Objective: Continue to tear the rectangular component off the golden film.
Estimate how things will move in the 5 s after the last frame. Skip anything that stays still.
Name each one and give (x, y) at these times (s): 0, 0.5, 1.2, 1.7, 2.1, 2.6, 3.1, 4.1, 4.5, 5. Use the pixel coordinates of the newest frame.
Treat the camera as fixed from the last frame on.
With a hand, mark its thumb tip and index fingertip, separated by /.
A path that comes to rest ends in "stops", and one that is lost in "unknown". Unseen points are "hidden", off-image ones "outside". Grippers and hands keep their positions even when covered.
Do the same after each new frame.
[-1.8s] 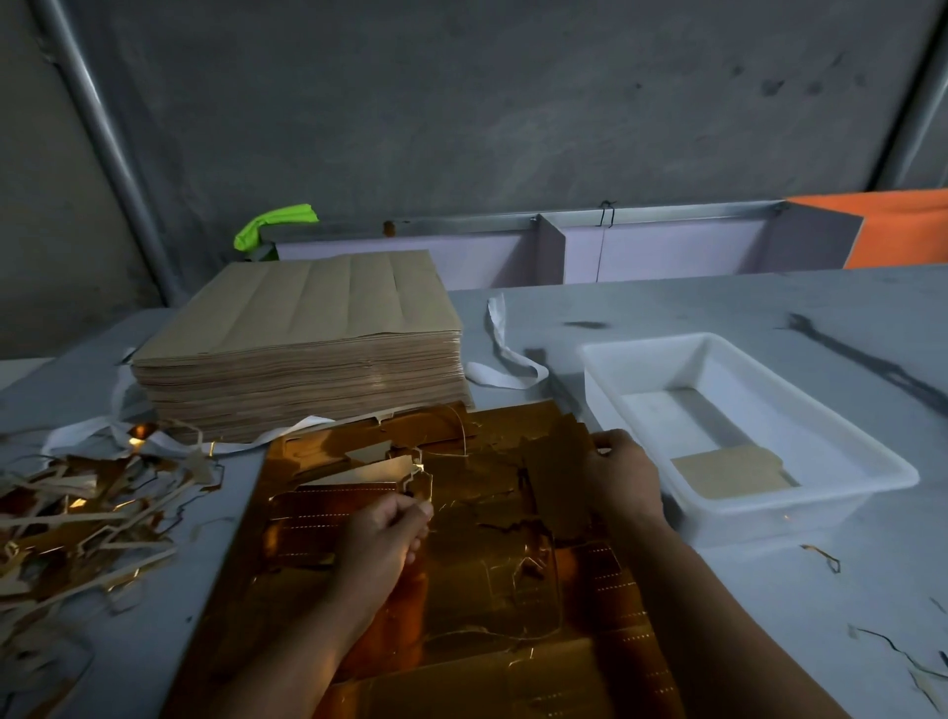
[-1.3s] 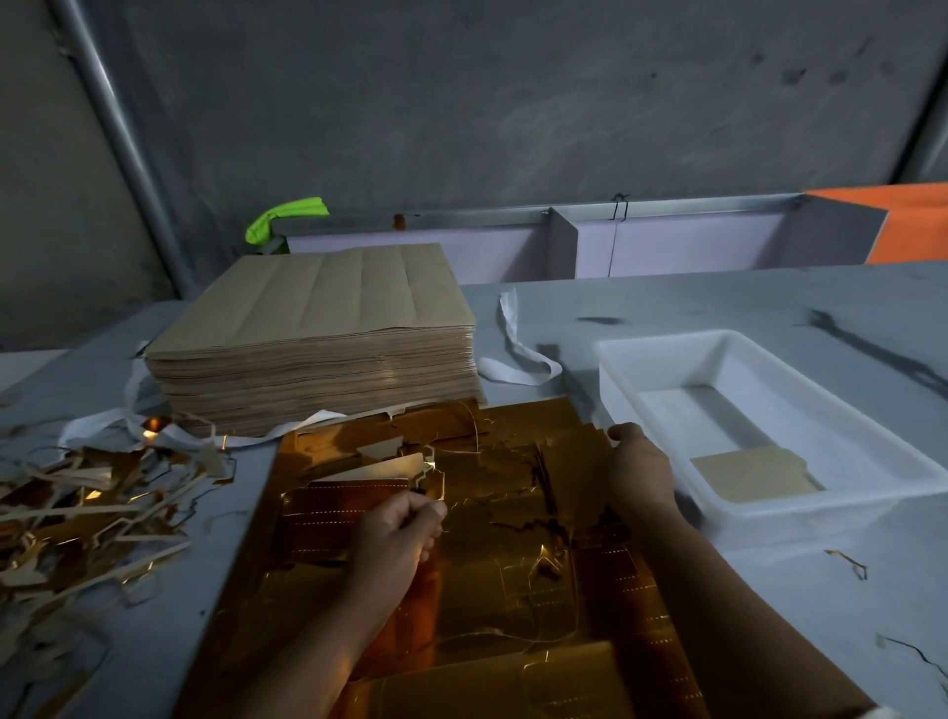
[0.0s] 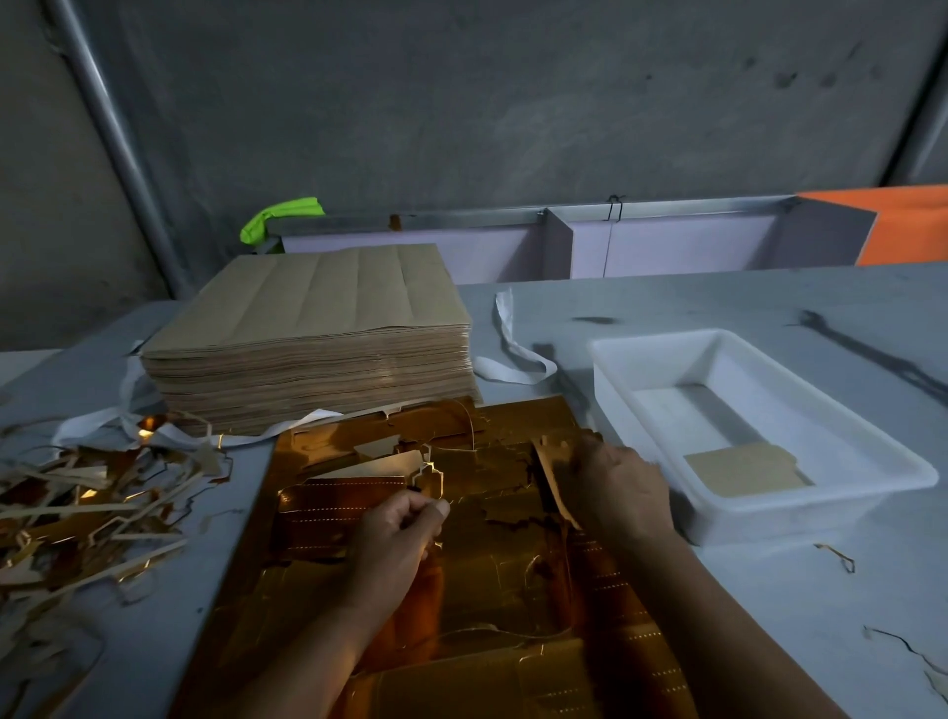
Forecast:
die-cut golden film sheet: (471, 571) (464, 570) (443, 577) (418, 578) (410, 578) (402, 581) (397, 583) (388, 581) (421, 568) (452, 552)
left hand: (439, 503)/(445, 516) (446, 505)/(451, 515) (441, 494)/(451, 516) (398, 436)/(414, 463) (376, 451)/(357, 452) (362, 473)/(306, 452) (352, 467)/(317, 460) (285, 585)/(276, 526) (370, 493)/(372, 457) (438, 473)/(420, 426)
right hand: (562, 451)/(572, 465) (507, 542)/(504, 504) (449, 567)/(450, 538) (451, 576)/(452, 562) (443, 551)/(443, 502) (447, 552)/(446, 490) (464, 553)/(447, 499) (485, 611)/(477, 600) (477, 584)/(472, 546) (499, 503)/(501, 469)

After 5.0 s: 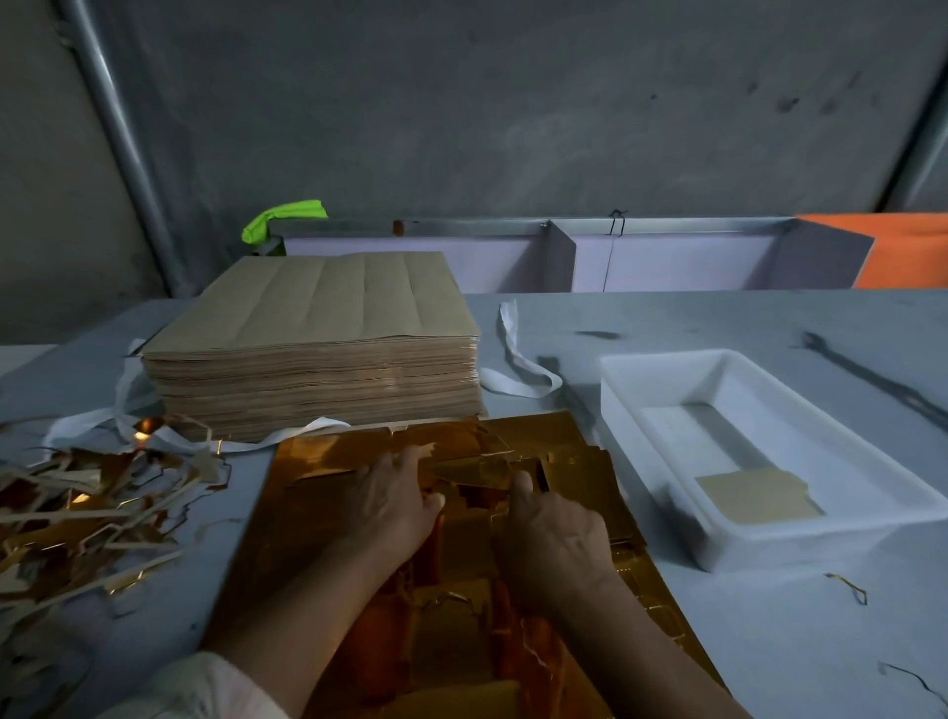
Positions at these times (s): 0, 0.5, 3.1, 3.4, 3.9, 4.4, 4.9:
die-cut golden film sheet: (456, 571) (456, 568) (447, 573) (446, 576) (439, 577) stops
jagged gold and tan offcut strip: hidden hidden (355, 497) (345, 495) (327, 496) stops
left hand: (443, 488)/(425, 438) (420, 490)/(406, 466) (398, 490)/(380, 458) (391, 475)/(385, 489) (370, 478)/(368, 469) stops
right hand: (506, 522)/(509, 487) (517, 498)/(521, 470) (448, 466)/(436, 442) (500, 533)/(494, 500) (492, 525)/(482, 502) (491, 544)/(483, 509) (485, 503)/(491, 471)

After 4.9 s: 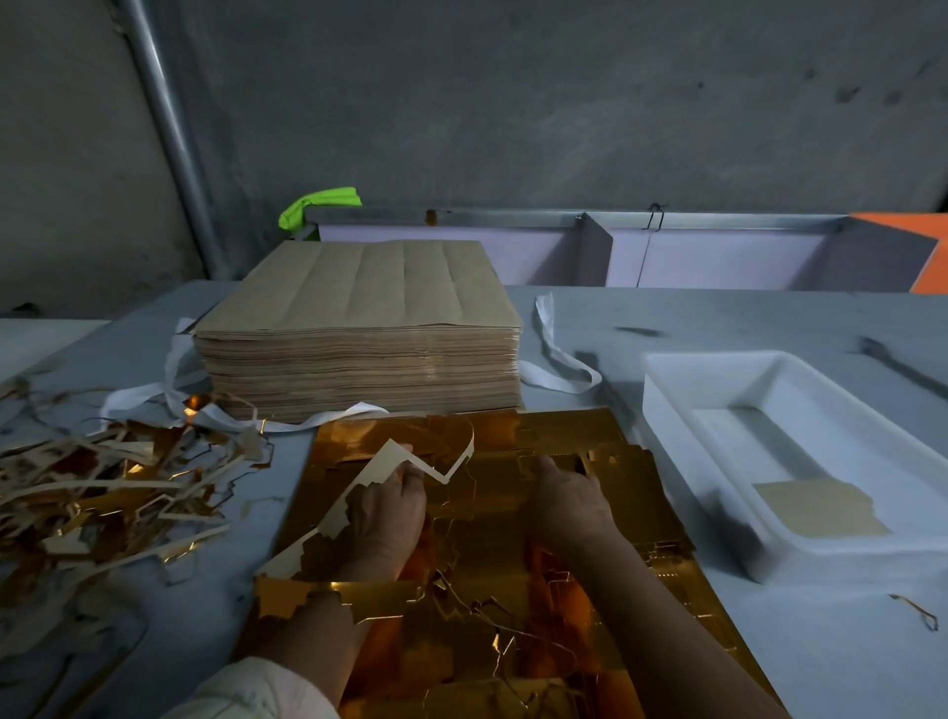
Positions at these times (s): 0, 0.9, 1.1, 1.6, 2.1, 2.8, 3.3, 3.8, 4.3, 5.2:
die-cut golden film sheet: (477, 563) (480, 568) (485, 570) (491, 576) (493, 578) (492, 578) (499, 574) (500, 571) (489, 572) (468, 572)
jagged gold and tan offcut strip: (364, 477) (365, 480) (368, 478) (372, 451) (378, 462) (370, 455) (384, 456) (370, 460) (364, 420) (372, 430)
left hand: (409, 461)/(411, 453) (413, 479)/(419, 463) (414, 484)/(421, 468) (430, 479)/(439, 471) (469, 533)/(437, 484) (431, 508)/(432, 486) (476, 499)/(443, 477) (458, 496)/(457, 492) (456, 451)/(462, 444) (463, 441)/(469, 424)
right hand: (527, 497)/(532, 465) (544, 497)/(528, 490) (554, 519)/(544, 511) (572, 560)/(559, 555) (563, 570)/(551, 556) (558, 567)/(550, 561) (551, 573)/(543, 550) (549, 564)/(538, 540) (550, 562)/(540, 541) (519, 460)/(512, 445)

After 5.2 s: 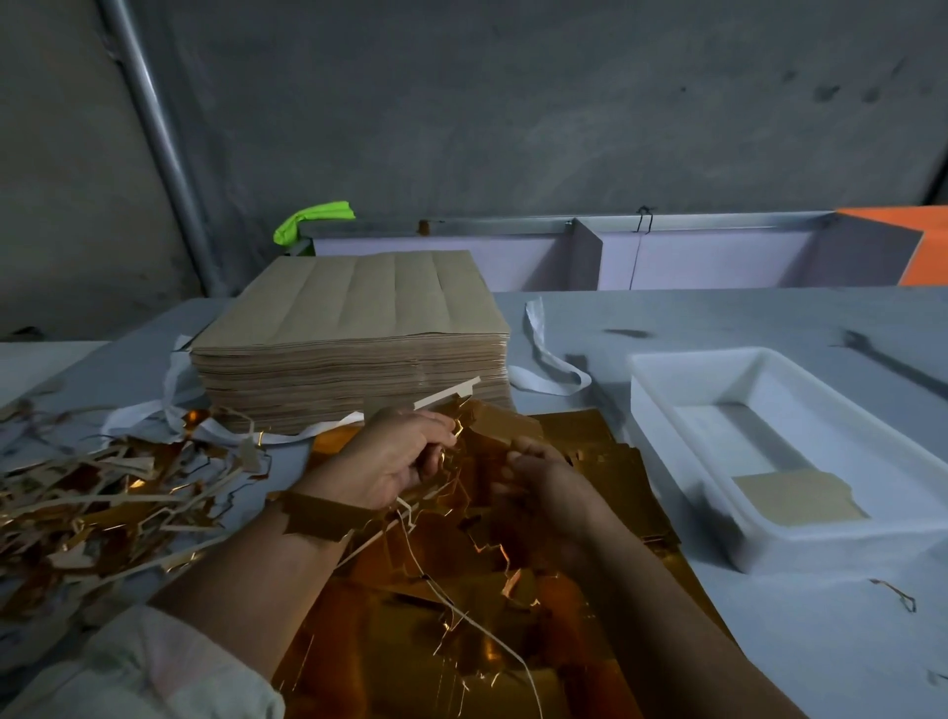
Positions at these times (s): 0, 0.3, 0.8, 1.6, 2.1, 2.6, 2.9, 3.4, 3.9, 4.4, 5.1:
rectangular gold foil card piece: (498, 439) (474, 432) (491, 407) (509, 415) (521, 413) (544, 407) (556, 409) (572, 421) (602, 452) (607, 479) (604, 480)
die-cut golden film sheet: (459, 571) (453, 562) (471, 559) (469, 546) (471, 548) (473, 551) (486, 549) (496, 550) (497, 551) (495, 549) (469, 539)
jagged gold and tan offcut strip: (363, 437) (367, 438) (358, 487) (364, 496) (366, 491) (369, 486) (372, 483) (369, 483) (369, 483) (370, 482) (366, 473)
left hand: (451, 445)/(457, 428) (442, 462)/(452, 443) (436, 460)/(416, 430) (454, 469)/(446, 446) (456, 467)/(447, 450) (456, 469)/(449, 452) (455, 470)/(449, 458) (456, 470)/(449, 461) (457, 469)/(448, 454) (456, 469)/(450, 460) (424, 450)/(411, 429)
right hand: (505, 461)/(499, 447) (498, 445)/(491, 426) (480, 448)/(483, 418) (488, 478)/(498, 434) (490, 469)/(510, 422) (508, 456)/(533, 414) (527, 456)/(544, 418) (581, 446)/(566, 436) (632, 460)/(638, 422) (637, 466)/(628, 457) (504, 479)/(494, 480)

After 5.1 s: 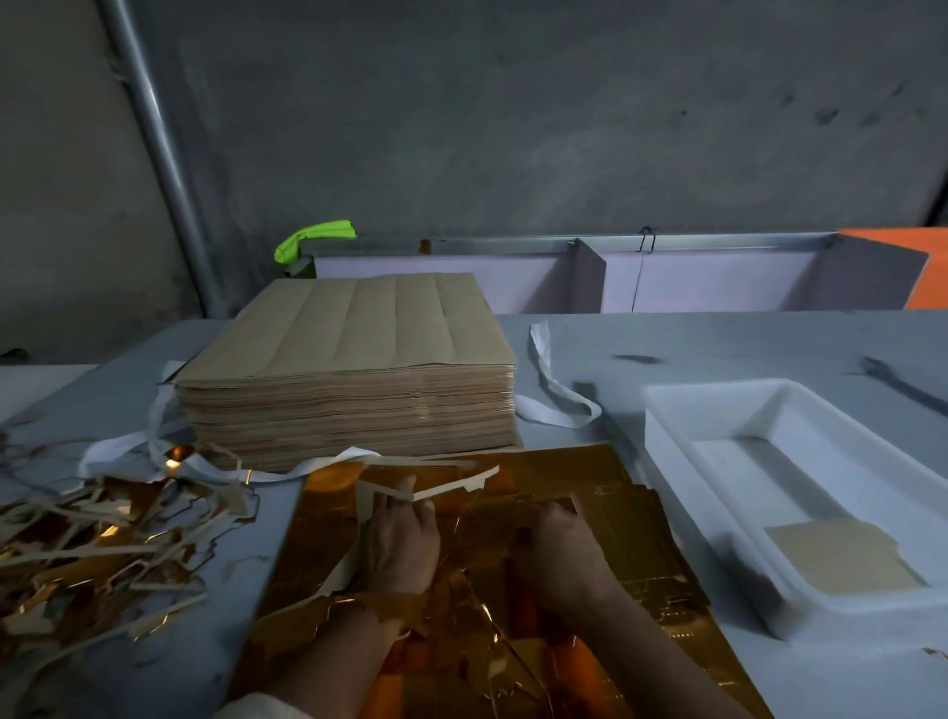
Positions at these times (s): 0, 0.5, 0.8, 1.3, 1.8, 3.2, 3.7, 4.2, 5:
die-cut golden film sheet: (474, 596) (459, 614) (449, 634) (461, 628) (472, 637) (445, 623) (421, 623) (413, 624) (409, 614)
jagged gold and tan offcut strip: (361, 519) (361, 500) (348, 488) (340, 487) (370, 479) hidden hidden hidden hidden
left hand: (425, 493)/(411, 468) (423, 510)/(424, 477) (435, 523)/(414, 482) (428, 531)/(428, 467) (405, 555)/(392, 529) (354, 546)/(329, 526) (357, 539)/(335, 546) (356, 527)/(351, 537) (362, 504)/(368, 510)
right hand: (513, 528)/(501, 529) (487, 550)/(483, 549) (404, 578)/(411, 578) (520, 549)/(518, 552) (576, 578)/(584, 537) (509, 500)/(554, 441) (438, 607)/(436, 579) (446, 607)/(440, 584) (474, 517)/(487, 507)

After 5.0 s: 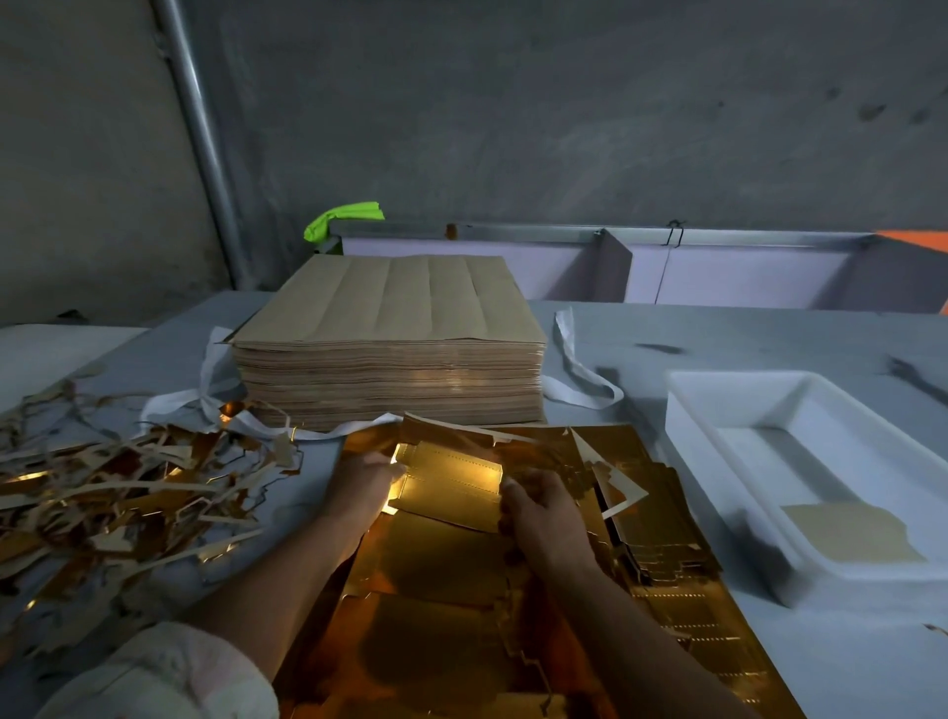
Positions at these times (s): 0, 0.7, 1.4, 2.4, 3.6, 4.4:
die-cut golden film sheet: (441, 560) (437, 562) (451, 544) (456, 546) stops
left hand: (400, 461)/(406, 467) (427, 426)/(417, 436) (413, 445)/(421, 456) (413, 446)/(416, 456) (413, 446)/(422, 462) (410, 446)/(424, 459)
right hand: (505, 478)/(516, 471) (502, 506)/(496, 489) (519, 500)/(513, 485) (530, 461)/(516, 478) (518, 469)/(509, 479) (533, 460)/(522, 466)

